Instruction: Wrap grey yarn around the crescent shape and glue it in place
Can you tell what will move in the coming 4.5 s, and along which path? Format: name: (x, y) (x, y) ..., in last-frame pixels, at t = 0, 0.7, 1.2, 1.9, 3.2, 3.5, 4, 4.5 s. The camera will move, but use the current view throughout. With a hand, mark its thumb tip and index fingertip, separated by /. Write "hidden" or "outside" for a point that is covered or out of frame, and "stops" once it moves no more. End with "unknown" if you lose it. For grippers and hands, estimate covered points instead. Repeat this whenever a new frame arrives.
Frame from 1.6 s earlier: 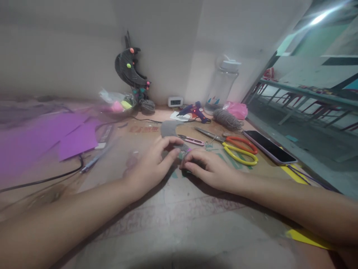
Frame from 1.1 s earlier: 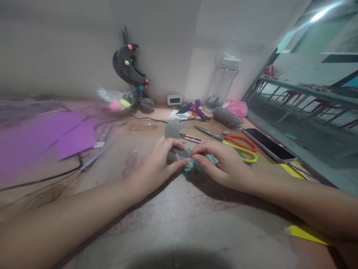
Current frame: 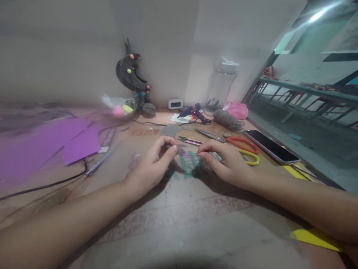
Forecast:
grey yarn-wrapped crescent: (169, 135) (175, 144) (175, 141) (175, 140) (175, 139) (175, 139) (176, 138) (173, 135)
left hand: (176, 147)/(176, 149) (188, 163)/(181, 152) (189, 162)/(180, 154) (189, 164)/(180, 158) (178, 154)/(183, 154) (177, 145)/(179, 145) (178, 148)/(176, 147) (176, 145)/(172, 145)
right hand: (200, 154)/(199, 157) (200, 150)/(199, 153) (201, 151)/(201, 154) (202, 152)/(203, 157) (193, 161)/(195, 167) (193, 158)/(195, 163) (195, 153)/(196, 159) (200, 147)/(200, 150)

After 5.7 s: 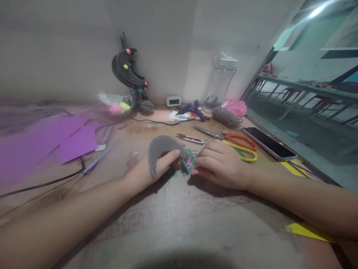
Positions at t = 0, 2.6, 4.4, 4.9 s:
blue hot glue gun: (192, 109) (218, 144) (213, 155) (221, 131)
right hand: (192, 172)/(195, 164) (207, 151)/(209, 151) (206, 162)/(212, 163) (215, 136)/(213, 141)

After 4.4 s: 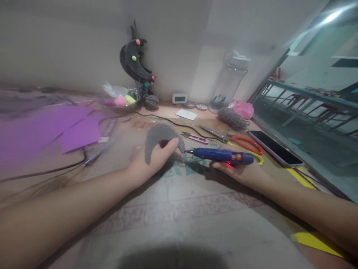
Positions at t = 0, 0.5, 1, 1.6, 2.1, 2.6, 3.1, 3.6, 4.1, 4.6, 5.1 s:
grey yarn-wrapped crescent: hidden hidden (161, 134) (160, 132) (163, 133) (163, 135) (165, 136) (165, 137) (165, 139) (166, 140) (164, 135)
blue hot glue gun: (222, 156) (232, 131) (206, 101) (201, 107) stops
right hand: (211, 163)/(217, 164) (224, 137)/(220, 142) (202, 106)/(204, 103) (208, 130)/(207, 128) (191, 165)/(193, 171) (203, 145)/(199, 137) (196, 158)/(192, 146) (197, 154)/(197, 157) (197, 153)/(197, 155) (197, 153)/(197, 156) (201, 152)/(201, 161)

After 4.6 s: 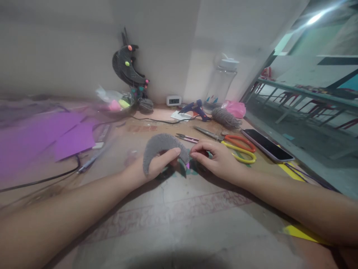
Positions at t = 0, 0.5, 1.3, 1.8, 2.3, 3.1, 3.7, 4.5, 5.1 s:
grey yarn-wrapped crescent: (160, 143) (158, 138) (162, 138) (170, 131) (171, 144) (166, 137) (160, 130) stops
blue hot glue gun: (194, 108) (194, 108) (194, 108) (194, 108) (194, 108) (194, 108) (194, 108) (193, 108) (218, 126)
right hand: (191, 154)/(191, 156) (194, 153)/(195, 162) (188, 160)/(190, 168) (196, 152)/(197, 159) (200, 155)/(198, 159) (193, 162)/(196, 159) (201, 147)/(196, 139) (192, 111)/(194, 109) (209, 136)/(211, 135)

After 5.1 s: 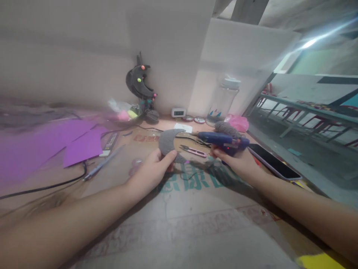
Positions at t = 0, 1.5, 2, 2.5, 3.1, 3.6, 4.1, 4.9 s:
blue hot glue gun: (222, 141) (215, 166) (215, 167) (215, 166) (219, 152) (221, 122) (196, 120) (199, 122)
left hand: (178, 150)/(172, 162) (174, 148)/(171, 154) (173, 149)/(170, 154) (174, 149)/(171, 156) (174, 149)/(170, 156) (176, 150)/(172, 159) (177, 151)/(171, 161) (177, 150)/(170, 137)
right hand: (213, 150)/(214, 149) (206, 171)/(213, 173) (206, 171)/(214, 173) (206, 171)/(213, 171) (212, 156)/(216, 157) (217, 127)/(216, 126) (195, 123)/(196, 123) (186, 186)/(188, 177)

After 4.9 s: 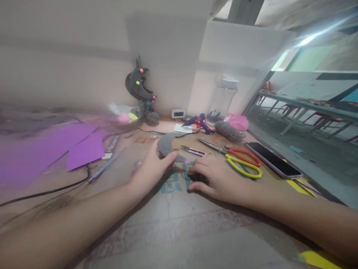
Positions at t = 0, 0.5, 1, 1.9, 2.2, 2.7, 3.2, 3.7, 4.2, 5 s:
grey yarn-wrapped crescent: (166, 146) (173, 152) (173, 150) (172, 149) (172, 149) (172, 148) (174, 149) (174, 150) (176, 151) (183, 157)
left hand: (178, 151)/(171, 138) (186, 166)/(181, 154) (186, 172)/(180, 156) (189, 171)/(180, 160) (190, 172)/(179, 161) (188, 170)/(180, 160) (190, 173)/(181, 161) (190, 175)/(181, 164) (191, 176)/(183, 165) (192, 176)/(191, 151)
right hand: (188, 185)/(190, 176) (191, 176)/(190, 176) (192, 180)/(189, 180) (202, 160)/(199, 163) (200, 160)/(198, 163) (206, 155)/(198, 151) (196, 167)/(188, 161) (194, 170)/(198, 174) (196, 167)/(192, 174) (193, 170)/(197, 176)

